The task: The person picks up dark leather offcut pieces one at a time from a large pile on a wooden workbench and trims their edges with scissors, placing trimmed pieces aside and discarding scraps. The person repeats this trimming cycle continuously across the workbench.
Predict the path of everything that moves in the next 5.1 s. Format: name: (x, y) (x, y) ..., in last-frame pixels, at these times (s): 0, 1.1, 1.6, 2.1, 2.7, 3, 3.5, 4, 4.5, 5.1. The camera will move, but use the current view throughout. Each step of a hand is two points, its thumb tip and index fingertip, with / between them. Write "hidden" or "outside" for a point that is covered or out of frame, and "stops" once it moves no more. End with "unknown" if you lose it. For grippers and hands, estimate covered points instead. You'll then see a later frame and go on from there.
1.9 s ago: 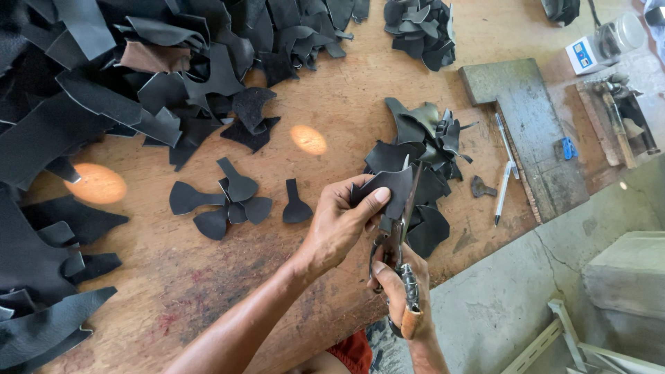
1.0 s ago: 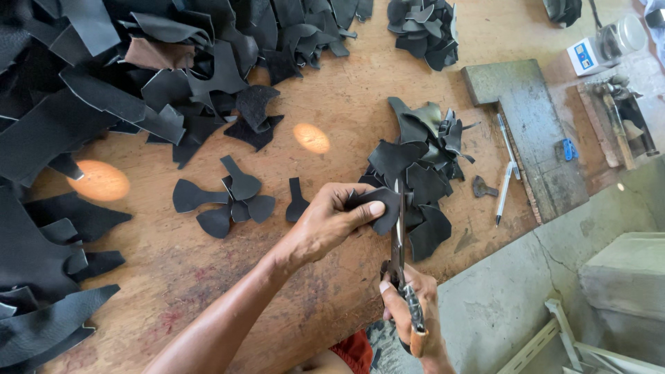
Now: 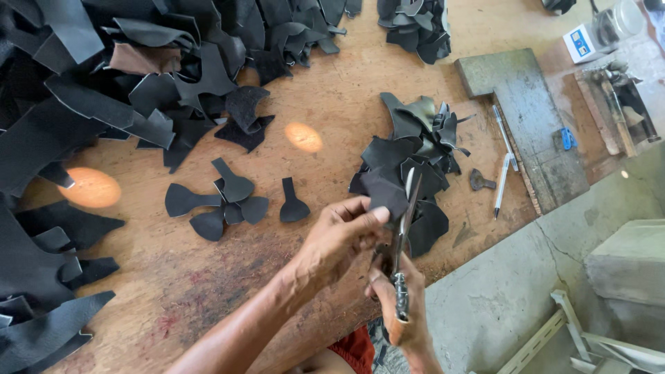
large metal scissors: (398, 247) (404, 228) (406, 228) (408, 230) (407, 235) (406, 239) (398, 238) (402, 237) (405, 240) (405, 246)
small black leather paddle piece: (386, 194) (397, 177) (402, 177) (403, 176) (399, 177) (397, 181) (392, 183) (395, 189) (392, 197) (387, 207)
left hand: (381, 216)/(383, 215) (387, 185)/(396, 190) (390, 187)/(397, 192) (393, 187)/(397, 197) (391, 187)/(398, 189) (387, 191)/(394, 195) (382, 184)/(392, 185) (387, 189)/(398, 191) (388, 193)/(394, 196) (388, 200)/(394, 202)
right hand: (373, 271)/(369, 260) (382, 257)/(380, 244) (385, 258)/(383, 240) (389, 261)/(389, 259) (391, 263)/(392, 266) (390, 267)/(392, 271) (380, 264)/(381, 270) (387, 264)/(384, 256) (391, 266)/(392, 271) (394, 273)/(396, 279)

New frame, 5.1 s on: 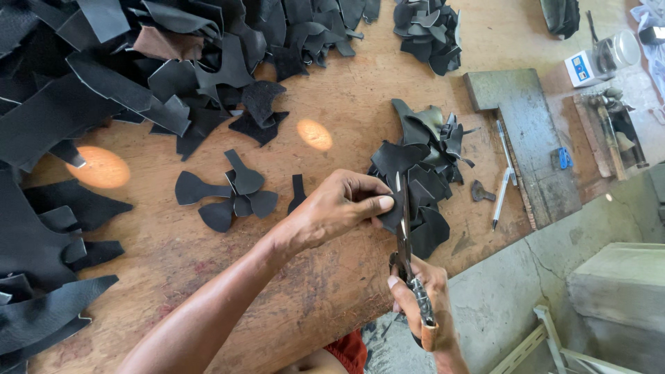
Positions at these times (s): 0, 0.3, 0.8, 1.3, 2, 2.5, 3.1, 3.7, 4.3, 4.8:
large metal scissors: (405, 251) (407, 252) (410, 247) (404, 251) (396, 257) (397, 254) (382, 264) (383, 260) (382, 268) (381, 267)
small black leather paddle piece: (393, 211) (396, 213) (404, 216) (402, 216) (394, 222) (392, 222) (380, 232) (364, 227) (348, 228) (337, 228)
left hand: (395, 204)/(399, 206) (396, 203)/(394, 202) (403, 206)/(397, 205) (392, 211)/(390, 211) (389, 206)/(388, 214) (391, 204)/(388, 216) (379, 214)/(376, 230) (361, 243)/(358, 220) (347, 250)/(332, 218) (332, 225)/(334, 221)
right hand: (393, 277)/(394, 284) (389, 275)/(388, 277) (398, 275)/(391, 264) (391, 274)/(386, 271) (381, 277)/(378, 282) (382, 273)/(378, 276) (367, 282)/(363, 288) (370, 277)/(370, 289) (368, 294)/(372, 309) (366, 290)/(366, 303)

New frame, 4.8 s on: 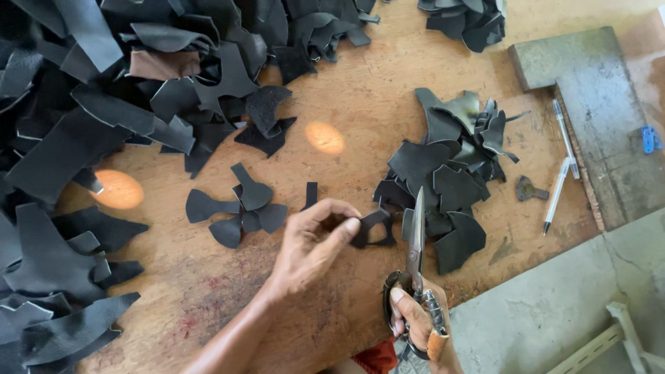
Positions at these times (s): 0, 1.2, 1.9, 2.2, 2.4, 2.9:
large metal scissors: (415, 266) (480, 284) (445, 285) (434, 278) (442, 275) (452, 280)
small black leather paddle piece: (361, 230) (270, 178) stops
thin black leather trimming: (386, 231) (394, 247) (405, 272) stops
broad black leather offcut: (417, 164) (417, 164) (416, 167) (398, 157) (398, 157) (407, 147)
long black leather offcut: hidden hidden (417, 221) (393, 214) stops
left hand: (356, 226)/(358, 221) (378, 280)/(385, 247) (394, 208)/(393, 197) (374, 205)/(370, 187) (377, 188)/(359, 160) (391, 172)/(374, 155)
right hand: (397, 291)/(398, 304) (445, 304)/(441, 314) (420, 302)/(421, 307) (411, 299)/(413, 304) (416, 296)/(416, 300) (424, 298)/(425, 307)

